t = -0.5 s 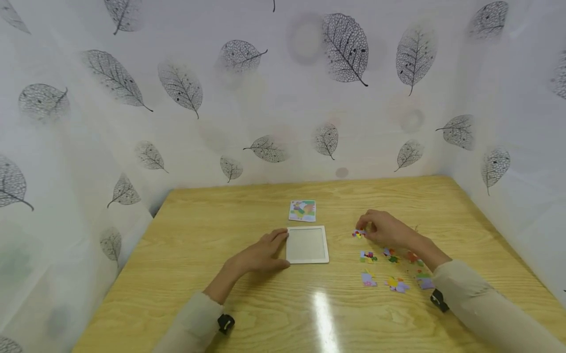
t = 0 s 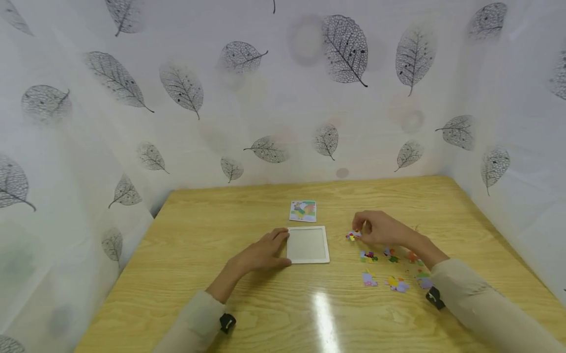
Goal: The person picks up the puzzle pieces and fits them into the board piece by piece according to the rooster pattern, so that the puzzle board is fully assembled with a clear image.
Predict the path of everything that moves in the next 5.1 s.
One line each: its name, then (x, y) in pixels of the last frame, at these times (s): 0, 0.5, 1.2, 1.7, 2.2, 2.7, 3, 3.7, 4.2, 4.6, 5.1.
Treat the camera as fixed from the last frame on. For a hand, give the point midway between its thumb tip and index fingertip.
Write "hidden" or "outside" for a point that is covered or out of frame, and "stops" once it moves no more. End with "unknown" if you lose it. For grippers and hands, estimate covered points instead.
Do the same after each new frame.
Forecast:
purple, red and yellow puzzle piece: (353, 236) (327, 232) (305, 237) (301, 235) (299, 235) (299, 236) (300, 239) (297, 239) stops
right hand: (357, 236) (331, 232) (310, 237) (305, 236) (302, 235) (302, 235) (302, 234) (298, 239) (298, 235) (298, 235) (327, 228)

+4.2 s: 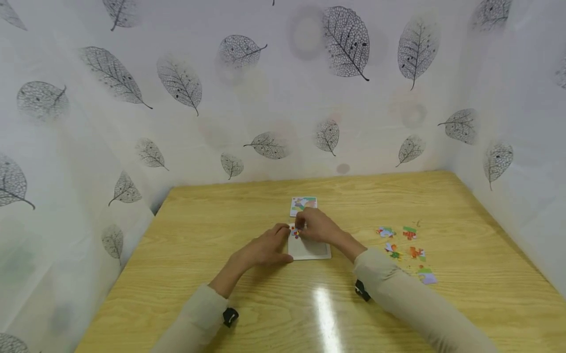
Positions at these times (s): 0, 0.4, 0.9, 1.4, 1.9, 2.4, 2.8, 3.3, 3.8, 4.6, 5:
lavender and teal puzzle piece: (386, 231) (386, 231) (386, 231) (386, 231) (386, 231) (385, 231) (385, 232) (385, 232) (386, 232) (358, 223) (339, 221)
right hand: (298, 232) (299, 232) (328, 224) (365, 219) (386, 223) (385, 232) (386, 233) (386, 233) (385, 234) (359, 225) (339, 223)

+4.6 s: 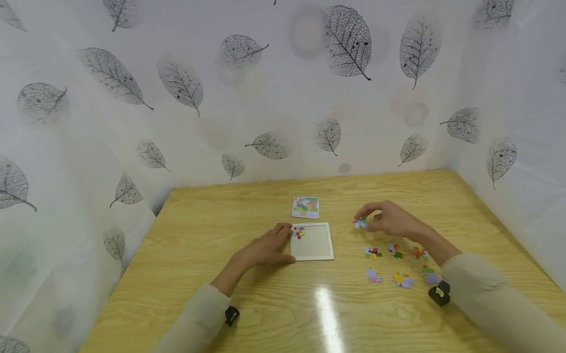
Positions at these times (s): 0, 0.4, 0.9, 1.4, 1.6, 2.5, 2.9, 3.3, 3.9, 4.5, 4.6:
lavender and teal puzzle piece: (361, 224) (341, 221) (322, 228) (313, 229) stops
right hand: (361, 225) (341, 224) (324, 229) (313, 232) (311, 233) (311, 233) (312, 231) (331, 220) (370, 219) (407, 221) (412, 224)

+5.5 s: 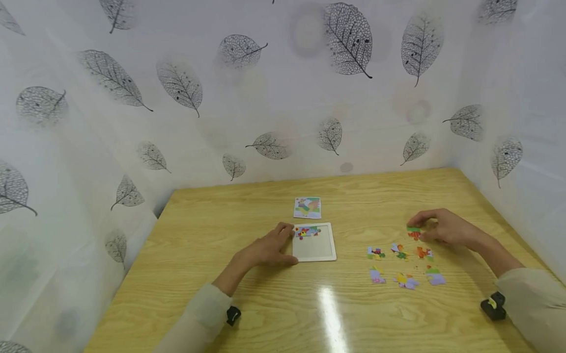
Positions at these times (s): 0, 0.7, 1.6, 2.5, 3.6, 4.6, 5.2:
green and red puzzle piece: (414, 232) (394, 223) (348, 224) (326, 232) stops
right hand: (413, 232) (392, 223) (348, 226) (327, 233) (324, 234) (333, 230) (362, 240)

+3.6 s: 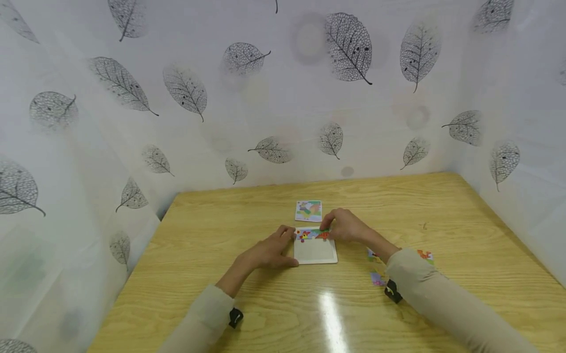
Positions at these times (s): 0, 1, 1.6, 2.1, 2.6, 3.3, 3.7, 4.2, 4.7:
blue, maroon and green puzzle piece: (371, 255) (371, 255) (371, 255) (375, 255) (373, 256) (340, 242) (325, 240) (307, 243) (303, 245)
right hand: (325, 236) (334, 232) (363, 242) (376, 258) (374, 259) (341, 246) (326, 241) (310, 245) (305, 247)

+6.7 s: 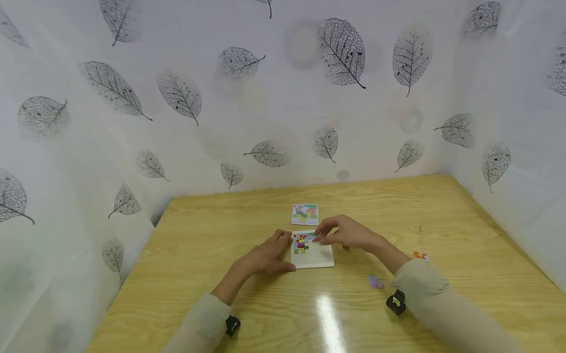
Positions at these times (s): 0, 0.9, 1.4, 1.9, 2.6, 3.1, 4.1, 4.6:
lavender, orange and green puzzle piece: hidden (396, 256) (396, 256) (395, 255) (376, 246) (350, 240) (316, 245) (312, 246)
right hand: (318, 239) (373, 240) (398, 255) (398, 257) (376, 247) (350, 240) (318, 245) (313, 249)

